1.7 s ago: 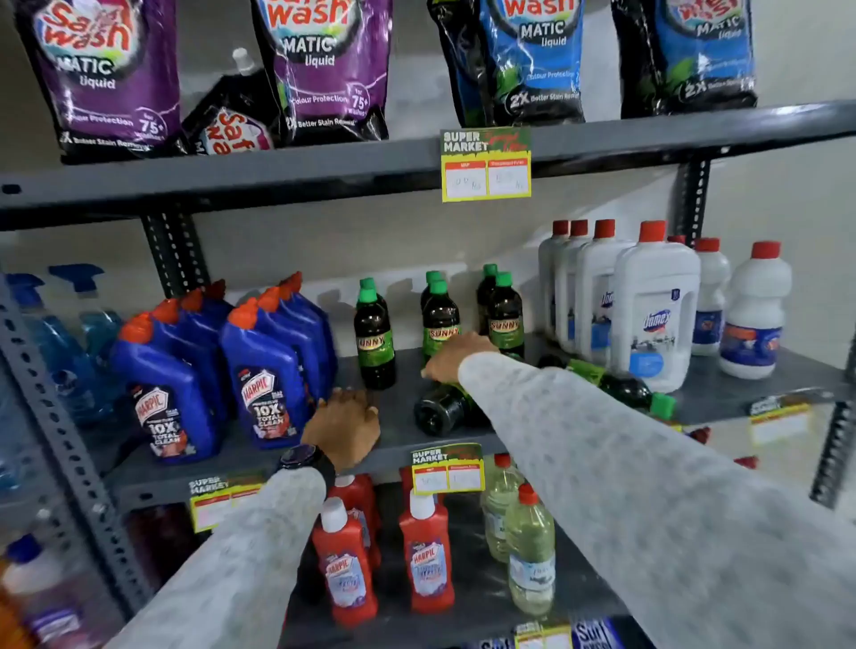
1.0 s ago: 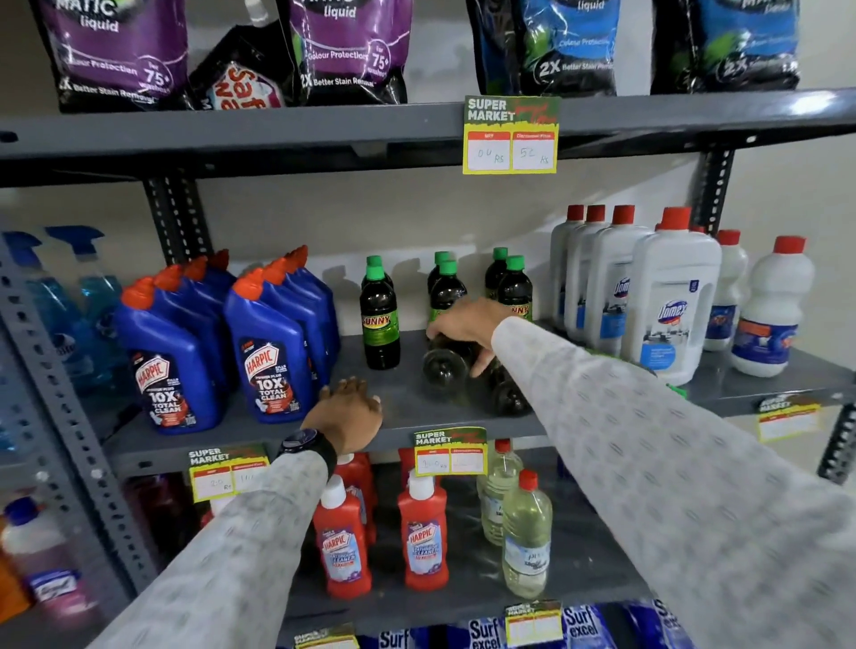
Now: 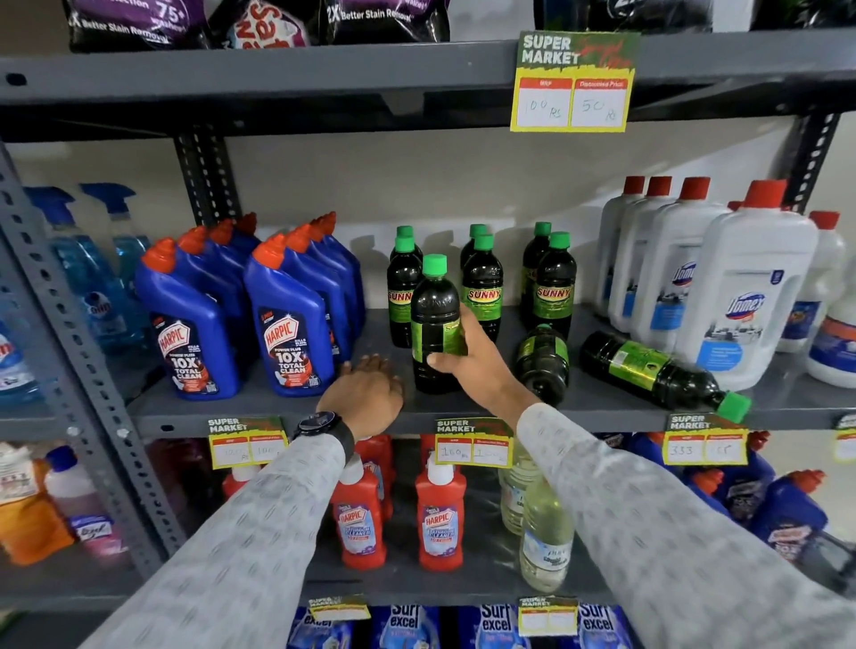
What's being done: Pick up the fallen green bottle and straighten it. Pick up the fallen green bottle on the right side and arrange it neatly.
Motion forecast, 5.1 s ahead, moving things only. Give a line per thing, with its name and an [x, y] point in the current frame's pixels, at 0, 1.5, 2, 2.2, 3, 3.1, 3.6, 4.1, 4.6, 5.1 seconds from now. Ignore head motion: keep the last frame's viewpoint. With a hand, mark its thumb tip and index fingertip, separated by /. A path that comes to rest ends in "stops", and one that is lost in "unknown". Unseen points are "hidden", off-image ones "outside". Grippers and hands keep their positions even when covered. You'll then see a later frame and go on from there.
dark Sunny bottle with green cap: [542, 363] [542, 363] [542, 363] [542, 363] [538, 326] [535, 299] [529, 327] [523, 326] stops
right hand: [427, 362]/[438, 302] [424, 364]/[448, 323] [414, 360]/[450, 317] [454, 313]/[482, 279] [515, 308]/[536, 313] [511, 293]/[536, 295] [502, 349]/[546, 327] [515, 369]/[526, 329] [517, 368]/[532, 324] [504, 367]/[535, 325]

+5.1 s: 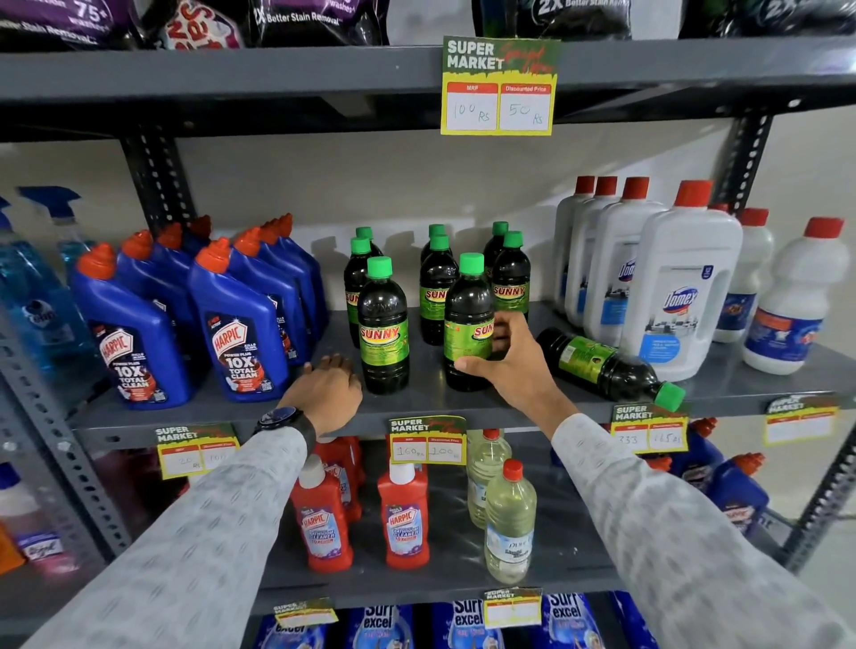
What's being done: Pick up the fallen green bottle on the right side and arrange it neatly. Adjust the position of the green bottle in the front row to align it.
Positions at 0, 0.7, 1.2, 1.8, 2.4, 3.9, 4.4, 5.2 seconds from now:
dark Sunny bottle with green cap: [603, 367] [603, 367] [603, 367] [598, 361] [542, 321] stops
left hand: [355, 376]/[348, 360] [353, 376]/[347, 360] [353, 377]/[345, 364] [354, 378]/[344, 378] [348, 377]/[342, 368] [352, 376]/[347, 365] stops
right hand: [456, 366]/[486, 324] [448, 365]/[487, 329] [510, 351]/[529, 328] [633, 376]/[650, 367] [538, 271]/[547, 261] [529, 365]/[549, 323] [533, 362]/[546, 321] [513, 365]/[558, 324]

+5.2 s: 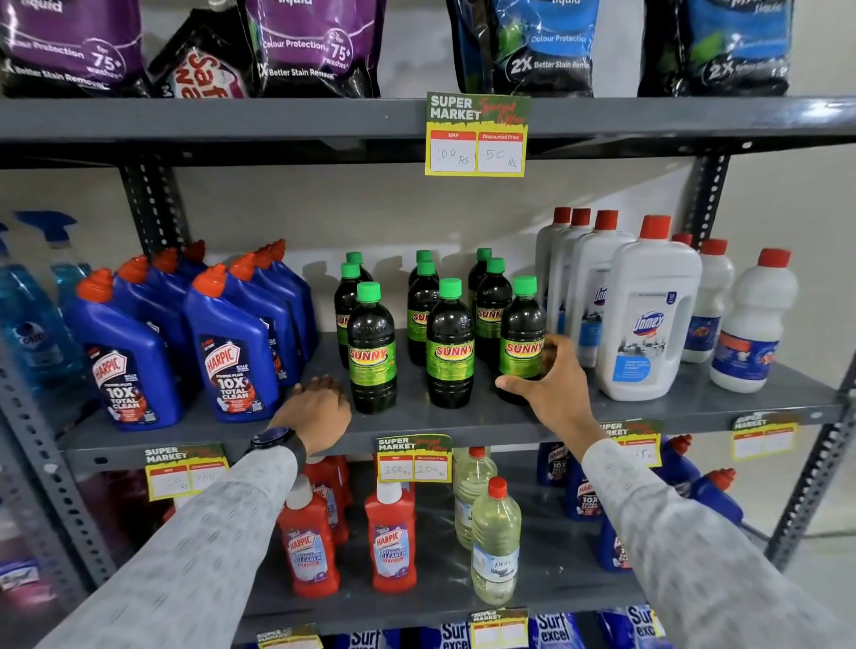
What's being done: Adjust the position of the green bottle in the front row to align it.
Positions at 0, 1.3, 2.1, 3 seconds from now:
dark Sunny bottle with green cap: [370, 349] [349, 350] stops
dark Sunny bottle with green cap: [449, 345] [432, 347] stops
left hand: [343, 396]/[338, 383] [363, 402]/[343, 355] [349, 418]/[324, 397] [350, 418]/[323, 403]
right hand: [497, 383]/[538, 344] [423, 394]/[452, 355] [509, 375]/[551, 338] [498, 389]/[531, 354]

